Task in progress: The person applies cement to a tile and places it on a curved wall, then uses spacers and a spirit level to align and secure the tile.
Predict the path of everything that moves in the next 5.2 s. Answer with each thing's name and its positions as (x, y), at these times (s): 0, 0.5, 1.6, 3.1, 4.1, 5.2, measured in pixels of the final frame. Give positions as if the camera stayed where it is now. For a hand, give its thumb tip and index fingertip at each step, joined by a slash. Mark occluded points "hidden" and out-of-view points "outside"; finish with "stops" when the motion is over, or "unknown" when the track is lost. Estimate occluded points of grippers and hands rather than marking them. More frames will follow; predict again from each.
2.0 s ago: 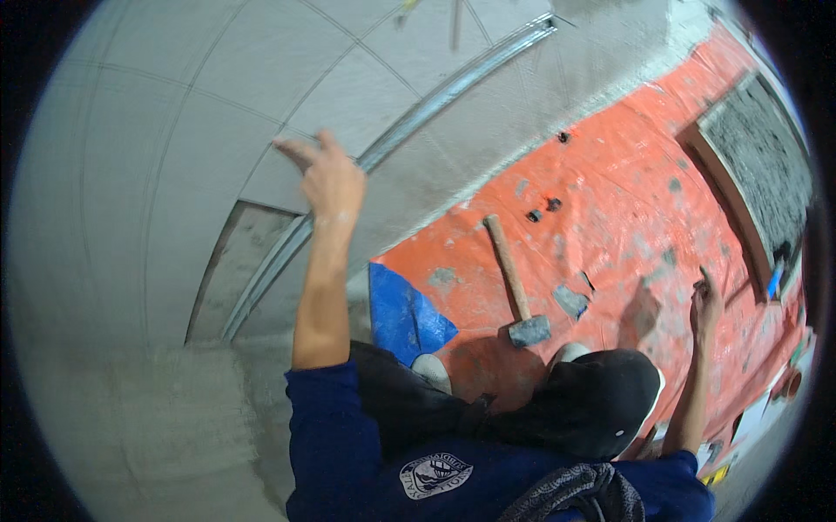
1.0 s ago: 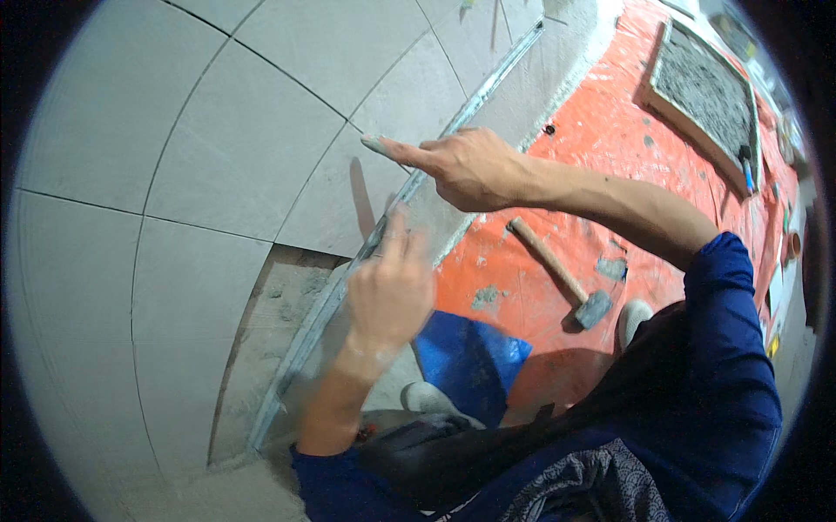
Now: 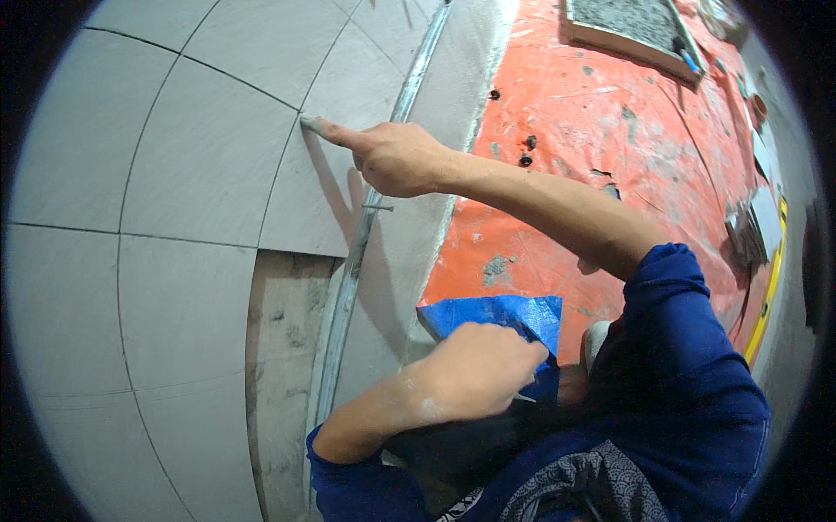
left hand: (522, 382)/(531, 360) (535, 354)/(541, 322) (335, 263)/(273, 247) (551, 455)/(550, 446) outside (480, 410)/(498, 368)
right hand: (373, 165)/(320, 126) (363, 167)/(312, 129) (361, 145)/(316, 123) (364, 94)/(363, 61) (345, 81)/(370, 66) (391, 94)/(358, 43)

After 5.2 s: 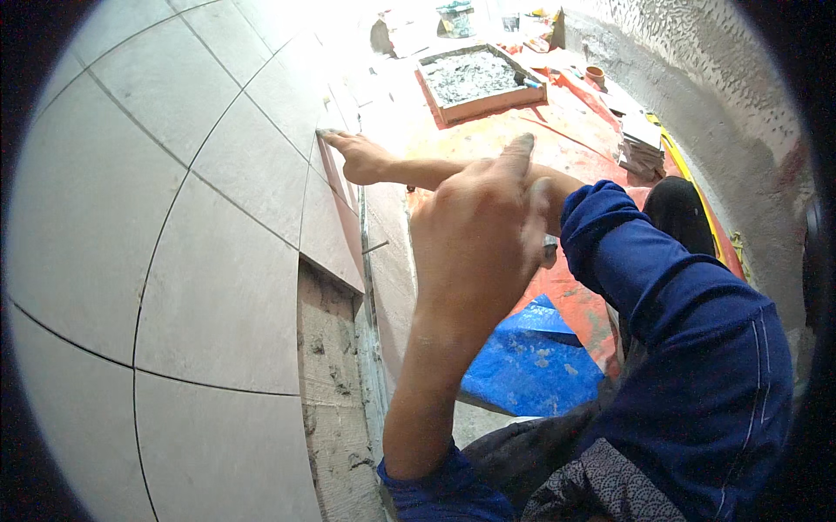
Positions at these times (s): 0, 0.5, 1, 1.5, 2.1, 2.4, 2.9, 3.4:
left hand: (539, 185)/(523, 153) (400, 193)/(385, 171) (297, 154)/(295, 125) (287, 162)/(289, 132) (265, 195)/(276, 154) (313, 192)/(318, 168) (322, 186)/(332, 177) (324, 181)/(334, 181)
right hand: (354, 170)/(320, 139) (330, 149)/(311, 125) (419, 88)/(397, 69) (432, 69)/(407, 45) (467, 43)/(442, 25) (480, 31)/(458, 16) (478, 31)/(461, 25) (490, 37)/(474, 35)

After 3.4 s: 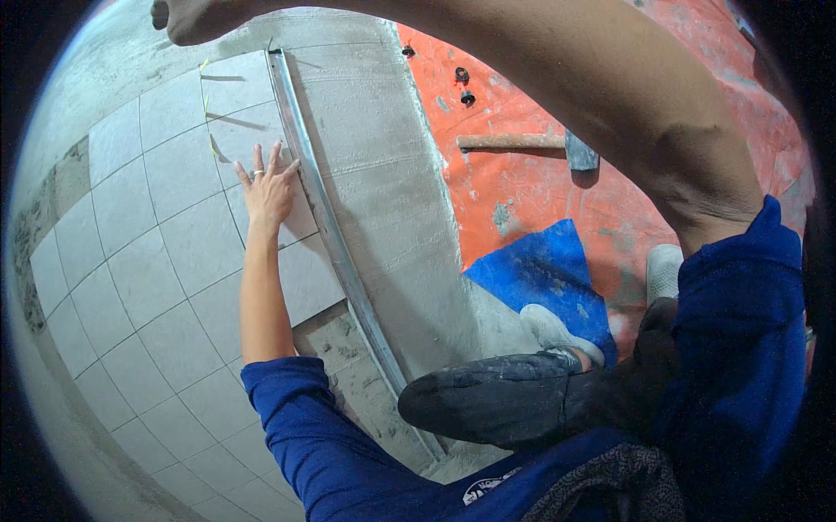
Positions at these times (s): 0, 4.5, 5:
left hand: (284, 185)/(296, 163) (463, 295)/(431, 300) (408, 323)/(383, 295)

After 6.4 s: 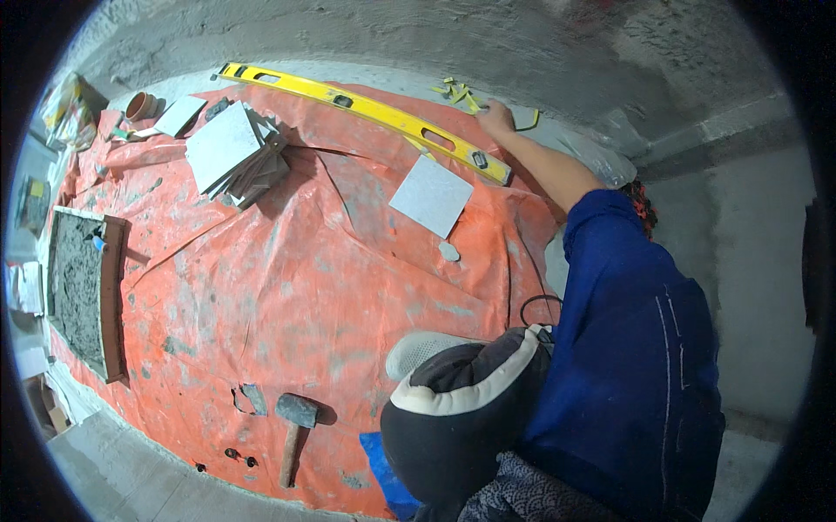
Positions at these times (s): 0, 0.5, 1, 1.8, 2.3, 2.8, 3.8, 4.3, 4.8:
short yellow plastic spacer strip: hidden (455, 90) (438, 70) (211, 485) (134, 478) outside outside stops
left hand: (355, 517)/outside outside/(363, 518) (377, 521)/(384, 511) (221, 475)/(222, 475) outside outside outside stops
right hand: (476, 111)/(477, 105) (451, 92)/(456, 87) (428, 71)/(429, 71) (226, 480)/(222, 486) (136, 457)/(133, 461) outside outside stops

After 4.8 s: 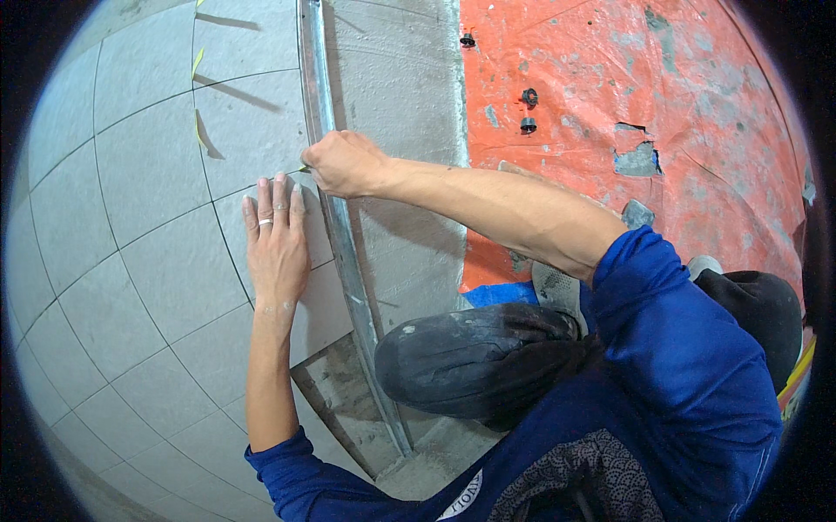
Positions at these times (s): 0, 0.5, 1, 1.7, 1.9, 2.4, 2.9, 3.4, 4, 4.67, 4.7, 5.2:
left hand: (295, 222)/(295, 188) (296, 221)/(294, 188) (294, 223)/(294, 188) (384, 263)/(391, 253) (433, 250)/(430, 250) (423, 276)/(420, 273) (316, 327)/(318, 323) (325, 342)/(323, 349) (326, 317)/(296, 320) (322, 288)/(284, 288) (323, 286)/(285, 287) (326, 276)/(282, 278)
right hand: (320, 166)/(320, 163) (321, 168)/(319, 166) (331, 164)/(329, 156) (312, 145)/(296, 133) (279, 126)/(281, 110) (291, 216)/(303, 212) (323, 259)/(331, 249) (342, 270)/(340, 262) (324, 236)/(283, 208) (325, 274)/(304, 251) (326, 274)/(305, 251) (332, 266)/(317, 250)

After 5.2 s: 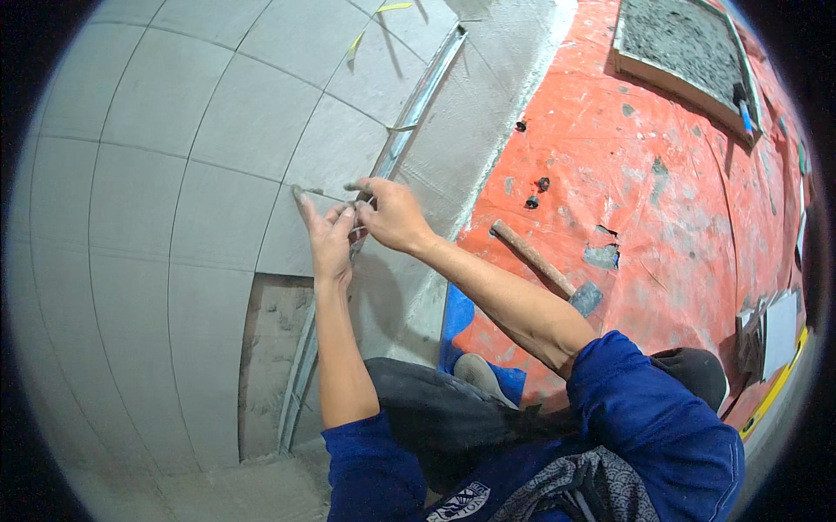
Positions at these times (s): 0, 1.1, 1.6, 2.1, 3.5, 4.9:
left hand: (350, 210)/(301, 196) (352, 212)/(301, 197) (354, 212)/(306, 192) (357, 207)/(303, 190) (435, 143)/(423, 127) (311, 204)/(270, 201)
right hand: (362, 204)/(354, 188) (378, 205)/(370, 189) (377, 208)/(369, 193) (376, 203)/(377, 194) (685, 491)/(680, 492) unknown

